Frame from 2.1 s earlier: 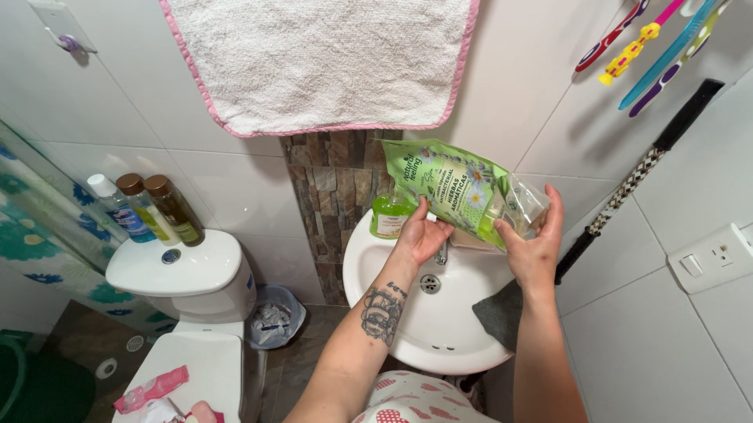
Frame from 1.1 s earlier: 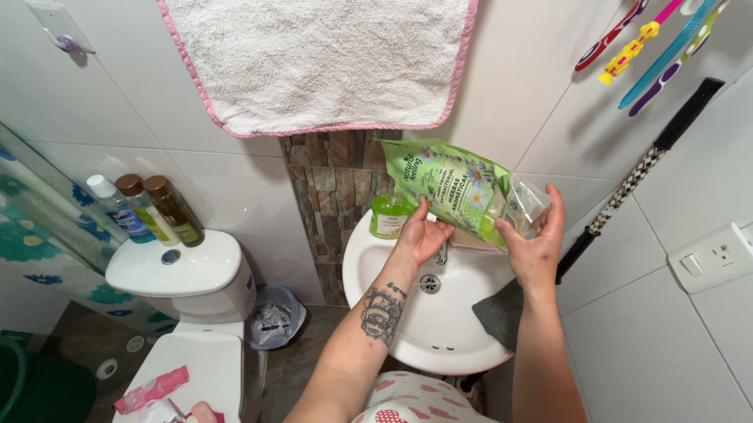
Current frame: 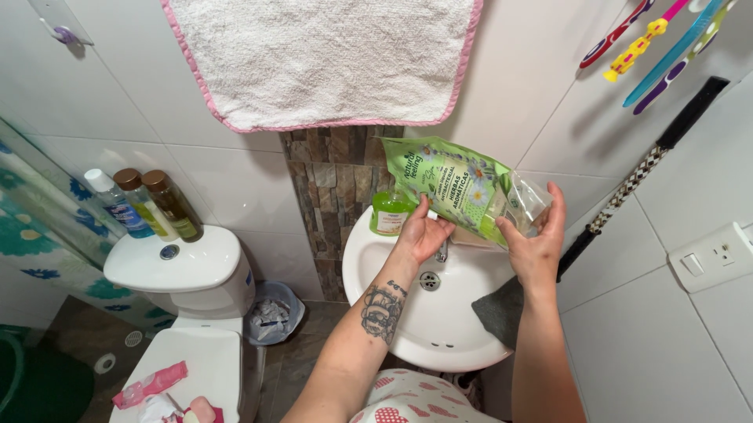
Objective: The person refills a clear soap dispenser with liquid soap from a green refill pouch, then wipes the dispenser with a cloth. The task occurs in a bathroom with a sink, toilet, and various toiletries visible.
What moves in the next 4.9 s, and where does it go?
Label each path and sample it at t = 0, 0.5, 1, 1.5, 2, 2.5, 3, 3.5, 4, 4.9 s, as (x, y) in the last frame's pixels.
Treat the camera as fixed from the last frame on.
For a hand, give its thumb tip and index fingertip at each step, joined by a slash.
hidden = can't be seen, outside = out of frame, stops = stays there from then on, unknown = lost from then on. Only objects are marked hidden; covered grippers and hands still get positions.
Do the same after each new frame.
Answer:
green soap refill pouch: (462, 189) (463, 188) (465, 196) (462, 211) (462, 212) (474, 218) (475, 241) (464, 255) (458, 253) (473, 265)
small white screw cap: (432, 215) (433, 214) (431, 222) hidden hidden hidden hidden (418, 209) (450, 212) (461, 223)
left hand: (422, 194)/(441, 190) (423, 193)/(442, 188) (425, 201)/(440, 198) (424, 207)/(430, 205) (429, 206)/(432, 201) (440, 198)/(448, 200) (457, 216)/(463, 222) (426, 218)/(425, 208) (444, 199)/(460, 202) (462, 232)/(467, 214)
right hand: (498, 220)/(549, 182) (500, 219)/(551, 181) (501, 233)/(548, 204) (488, 255)/(520, 239) (472, 265)/(483, 253) (496, 258)/(504, 251) (508, 217)/(537, 193) (488, 234)/(489, 231) (481, 230)/(481, 226) (497, 239)/(495, 238)

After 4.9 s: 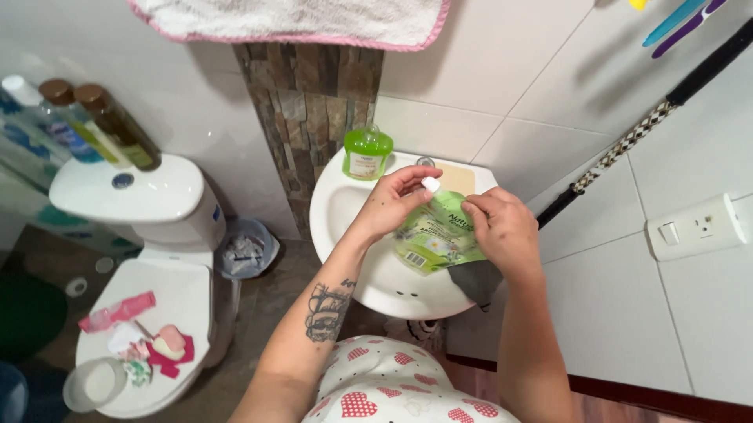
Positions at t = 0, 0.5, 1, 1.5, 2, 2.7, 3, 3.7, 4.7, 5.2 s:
green soap refill pouch: (438, 233) (456, 315) outside outside outside outside outside outside outside outside
small white screw cap: (431, 183) (428, 227) (487, 331) outside outside outside outside hidden hidden hidden
left hand: (430, 195)/(439, 173) (448, 233)/(428, 235) (489, 344)/(490, 329) outside outside outside outside outside outside outside
right hand: (467, 206)/(466, 204) (476, 264)/(474, 261) (520, 380)/(515, 376) outside outside outside outside outside outside outside

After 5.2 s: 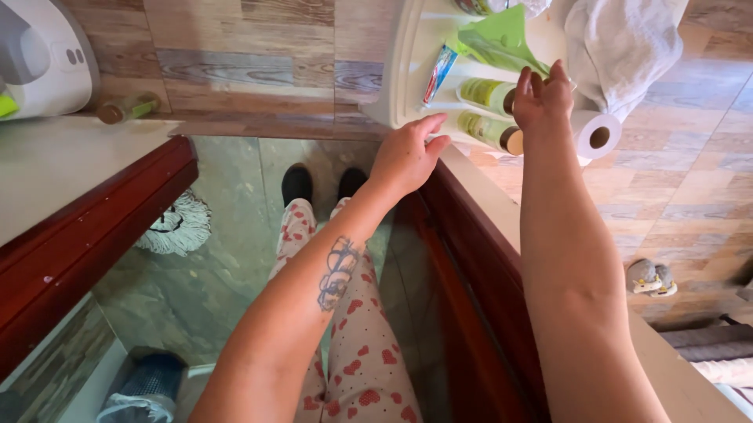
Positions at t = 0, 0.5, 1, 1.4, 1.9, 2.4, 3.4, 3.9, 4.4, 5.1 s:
green soap refill pouch: (497, 42) (500, 51) (478, 208) (478, 208) (478, 208) (478, 208) hidden hidden hidden hidden
left hand: (448, 137)/(444, 115) (445, 151)/(432, 129) (398, 194)/(386, 175) (306, 258)/(307, 241) outside unknown
right hand: (561, 61)/(546, 65) (532, 66)/(511, 72) (444, 139)/(440, 140) (354, 214)/(349, 213) outside/(84, 414) outside outside unknown

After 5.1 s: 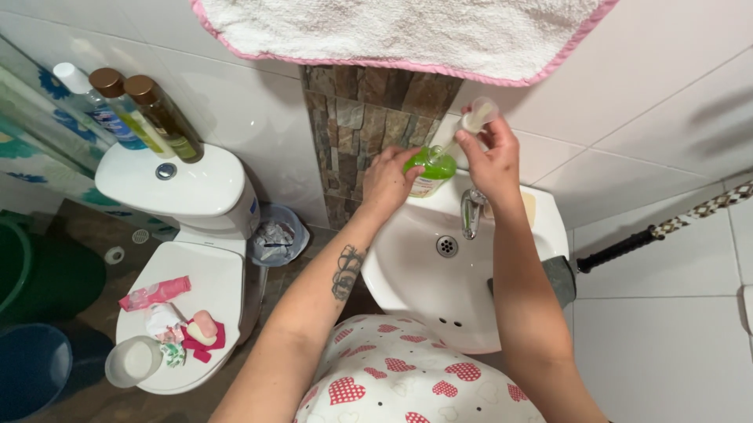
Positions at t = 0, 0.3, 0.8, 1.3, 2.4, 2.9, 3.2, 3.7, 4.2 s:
translucent pump head with tube: (478, 116) (450, 140) (443, 151) (440, 147) (440, 146) (441, 144) (440, 143) (441, 145) (438, 150)
right hand: (459, 133)/(469, 106) (442, 154)/(442, 133) (438, 161)/(431, 143) (431, 165)/(437, 146) (431, 166)/(455, 121) (426, 165)/(456, 119) (414, 158)/(462, 117) (419, 160)/(454, 122) (427, 166)/(431, 144)

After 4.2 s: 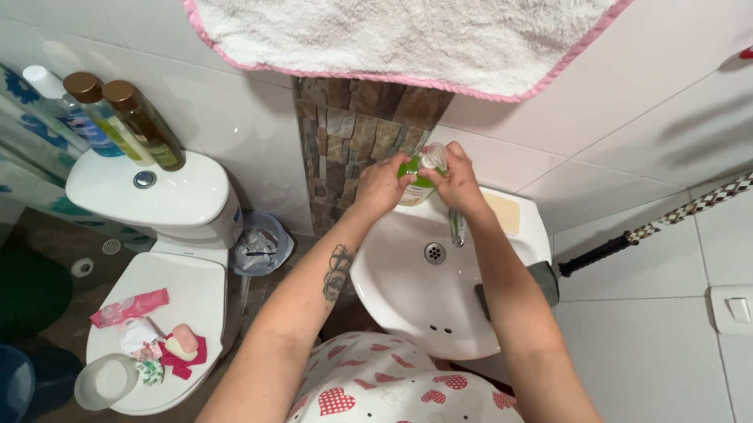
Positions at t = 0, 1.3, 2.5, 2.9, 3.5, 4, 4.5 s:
clear dispenser bottle of green soap: (415, 182) (464, 211) (532, 278) (520, 256) (494, 244) (482, 250) (446, 215)
translucent pump head with tube: (433, 157) (507, 166) (563, 232) (569, 217) (529, 181) (512, 178) (466, 156)
dark gray cloth: (540, 284) (540, 284) (595, 308) (619, 287) (617, 273) (562, 275) (496, 250)
left hand: (415, 177)/(407, 160) (469, 229)/(463, 189) (544, 294)/(527, 257) (534, 275)/(524, 246) (500, 238)/(498, 221) (489, 242)/(486, 226) (444, 212)/(447, 200)
right hand: (420, 172)/(424, 150) (485, 167)/(491, 169) (573, 300)/(567, 300) (528, 277)/(540, 253) (518, 260)/(530, 228) (529, 217)/(536, 193) (453, 245)/(460, 216)

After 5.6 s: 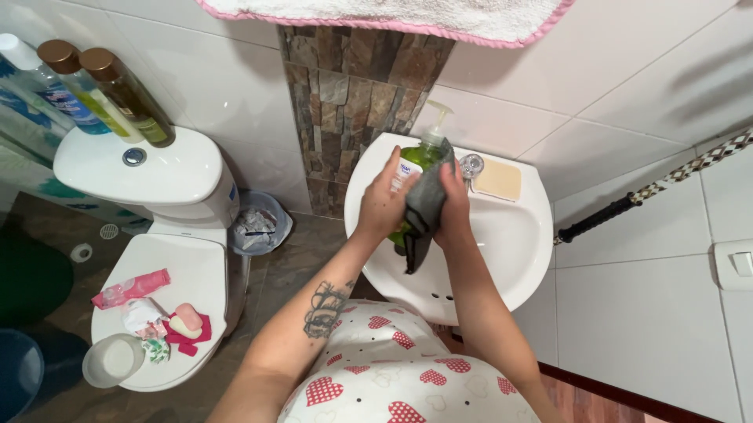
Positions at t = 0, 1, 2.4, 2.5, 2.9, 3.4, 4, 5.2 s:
clear dispenser bottle of green soap: (412, 190) (381, 191) (375, 197) (372, 197) (358, 179) (386, 204) (392, 211) (399, 208)
translucent pump head with tube: (437, 123) (404, 108) (382, 110) (378, 110) (358, 116) (393, 129) (411, 133) hidden
dark gray cloth: (427, 202) (392, 188) (395, 175) (391, 176) (371, 192) (423, 186) (422, 165) (417, 146)
left hand: (417, 175)/(396, 147) (378, 161)/(404, 160) (345, 165)/(392, 164) (338, 164)/(388, 161) (325, 155)/(377, 154) (363, 183)/(399, 182) (411, 209)/(404, 163) (418, 225)/(390, 159)
right hand: (448, 165)/(435, 152) (393, 181)/(403, 145) (391, 157)/(387, 143) (384, 165)/(384, 137) (358, 215)/(349, 194) (434, 149)/(419, 153) (408, 146)/(410, 146) (422, 138)/(424, 132)

